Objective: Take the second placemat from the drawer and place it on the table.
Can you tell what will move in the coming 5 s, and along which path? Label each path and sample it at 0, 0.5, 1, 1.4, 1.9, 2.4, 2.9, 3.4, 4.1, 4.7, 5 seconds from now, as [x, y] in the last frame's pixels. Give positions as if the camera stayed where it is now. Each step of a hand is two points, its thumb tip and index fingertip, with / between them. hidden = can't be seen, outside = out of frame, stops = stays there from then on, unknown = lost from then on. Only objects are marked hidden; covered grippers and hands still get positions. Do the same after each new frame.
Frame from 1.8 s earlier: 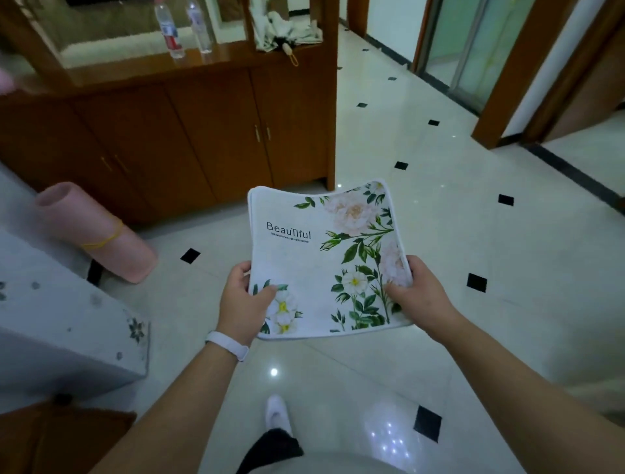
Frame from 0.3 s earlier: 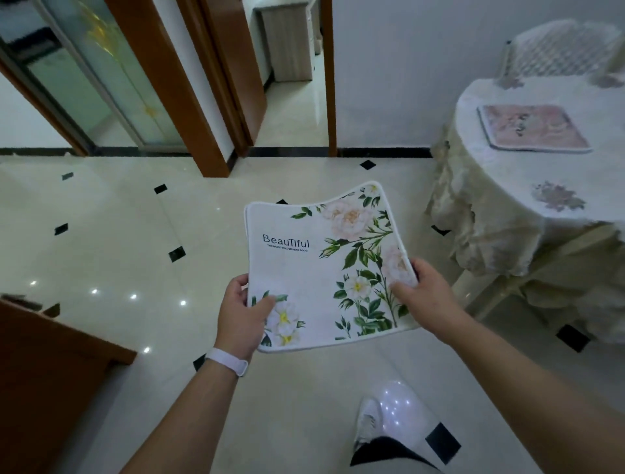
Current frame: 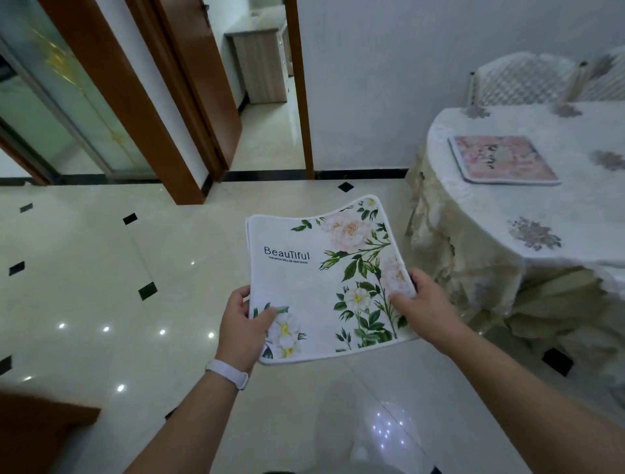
white floral placemat with 'Beautiful' text: [328, 283] [324, 192] [351, 143] [404, 132] [486, 120] [506, 134] [501, 143] [500, 147] [506, 141] [503, 164] [492, 204]
left hand: [274, 309]/[261, 291] [284, 207]/[277, 193] [320, 148]/[317, 135] [372, 130]/[374, 118] [453, 113]/[457, 104] [483, 121]/[488, 117] [477, 130]/[486, 129] [479, 132]/[485, 138] [499, 127]/[508, 125] [511, 145]/[523, 142] [507, 173]/[521, 179]
right hand: [392, 294]/[392, 280] [368, 204]/[372, 194] [381, 159]/[390, 150] [429, 153]/[434, 148] [501, 142]/[507, 139] [507, 154]/[514, 157] [495, 163]/[498, 165] [489, 165]/[491, 166] [509, 157]/[513, 159] [486, 186]/[495, 189] [462, 233]/[469, 237]

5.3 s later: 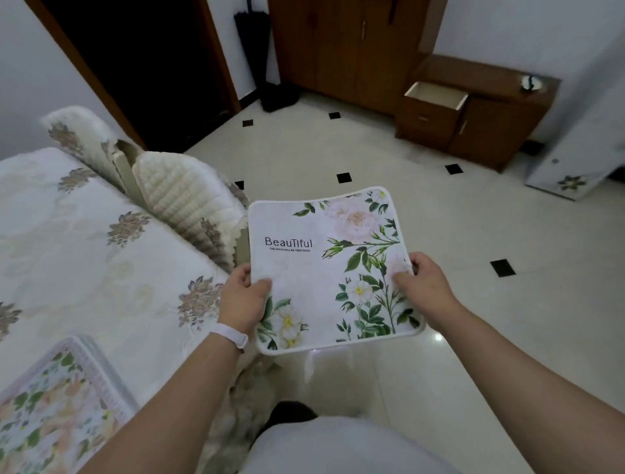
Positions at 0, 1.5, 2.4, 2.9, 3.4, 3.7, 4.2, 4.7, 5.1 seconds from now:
white floral placemat with 'Beautiful' text: [332, 272] [371, 94] [260, 74] [212, 69] [176, 55] [148, 56] [77, 64] [21, 79] outside
left hand: [268, 280]/[265, 268] [338, 92]/[337, 85] [237, 82]/[232, 78] [193, 78]/[186, 76] [161, 58]/[156, 54] [133, 55]/[127, 51] [63, 69]/[54, 65] [5, 87]/outside outside
right hand: [398, 274]/[396, 265] [407, 80]/[408, 76] [281, 52]/[280, 50] [232, 44]/[230, 43] [191, 35]/[190, 33] [165, 39]/[162, 37] [92, 42]/[87, 40] [33, 55]/[27, 53] outside

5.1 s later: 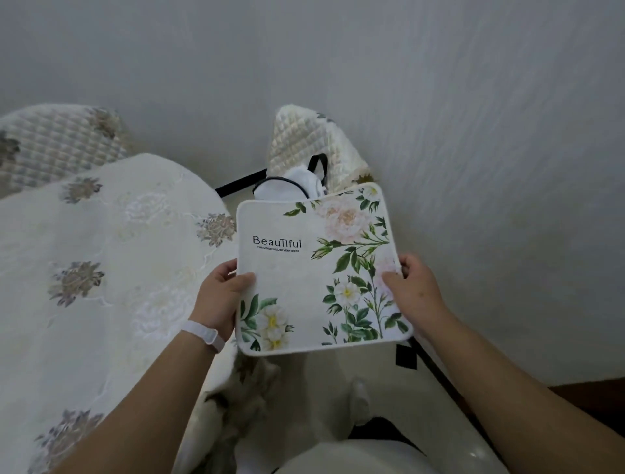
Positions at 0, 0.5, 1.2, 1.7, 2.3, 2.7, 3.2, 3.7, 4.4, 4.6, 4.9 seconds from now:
white floral placemat with 'Beautiful' text: [318, 270] [290, 227] [197, 209] [176, 222] [174, 235] [176, 242] stops
left hand: [253, 278]/[251, 266] [232, 245]/[229, 235] [148, 239]/[141, 232] [153, 259]/[141, 254] [188, 265]/[175, 264] [184, 273]/[173, 277] [166, 248]/[144, 256] [130, 247]/[103, 262] [166, 258]/[132, 268] [214, 232]/[176, 237] [225, 233]/[184, 243]
right hand: [385, 270]/[384, 265] [342, 212]/[340, 209] [236, 180]/[232, 177] [197, 179]/[194, 181] [171, 190]/[168, 193] [172, 197]/[165, 198] [164, 235]/[143, 233] [128, 254]/[104, 255] [179, 219]/[162, 211] [184, 232]/[167, 227] [195, 241]/[179, 242]

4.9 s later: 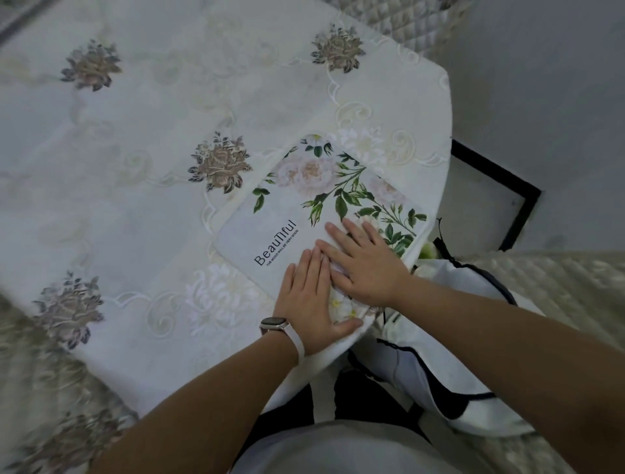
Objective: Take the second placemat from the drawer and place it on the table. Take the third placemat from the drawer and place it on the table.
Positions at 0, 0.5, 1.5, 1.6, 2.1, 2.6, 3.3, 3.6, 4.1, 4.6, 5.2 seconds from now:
left hand: [361, 314]/[323, 255] [322, 288]/[277, 250] outside/[56, 449] outside outside outside outside outside outside outside outside
right hand: [332, 270]/[323, 240] [377, 230]/[369, 196] [209, 366]/[198, 328] [148, 410]/[136, 362] outside outside outside outside outside outside outside

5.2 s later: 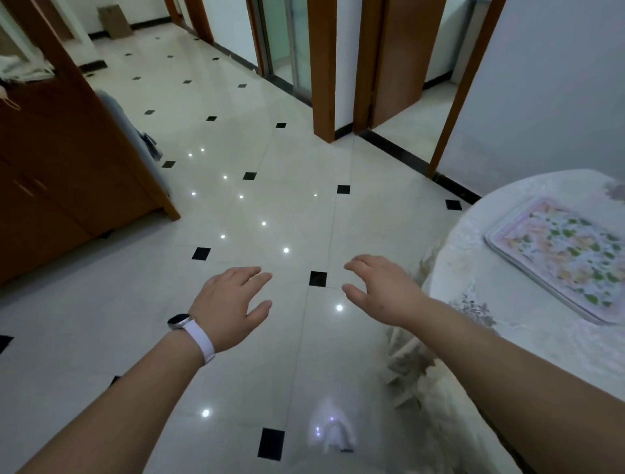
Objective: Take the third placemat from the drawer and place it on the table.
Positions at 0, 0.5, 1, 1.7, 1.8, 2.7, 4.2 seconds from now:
pink-bordered placemat with lilies and green leaves: [568, 256] [568, 256] [568, 256] [568, 256] [568, 256] [563, 253] [551, 263]
left hand: [266, 303]/[265, 280] [308, 216]/[309, 210] [347, 158]/[353, 157] [454, 155]/[463, 157] [464, 163]/[474, 165] [556, 167]/[567, 183] [593, 206]/[598, 209]
right hand: [345, 283]/[346, 264] [374, 219]/[381, 210] [403, 176]/[418, 173] [488, 186]/[501, 193] [498, 190]/[512, 197] [537, 217]/[543, 234] [548, 250]/[560, 259]

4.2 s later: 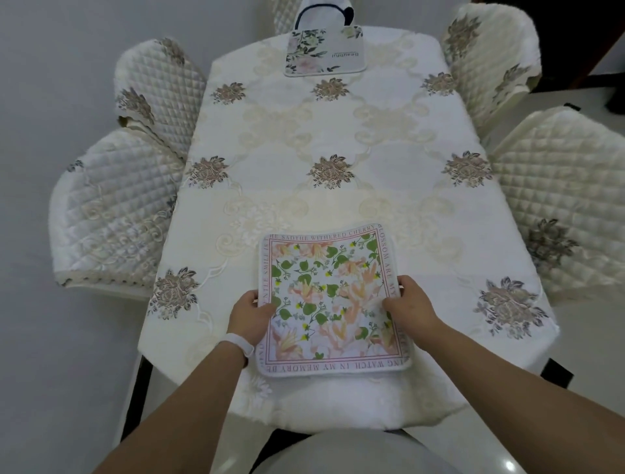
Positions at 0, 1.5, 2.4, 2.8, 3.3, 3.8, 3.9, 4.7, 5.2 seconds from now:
pink-bordered placemat with lilies and green leaves: [330, 300] [557, 455] outside outside outside outside outside outside [525, 20]
left hand: [273, 304]/[271, 297] [508, 441]/[508, 423] outside outside outside outside outside outside outside
right hand: [388, 303]/[386, 288] outside outside outside outside outside outside outside outside

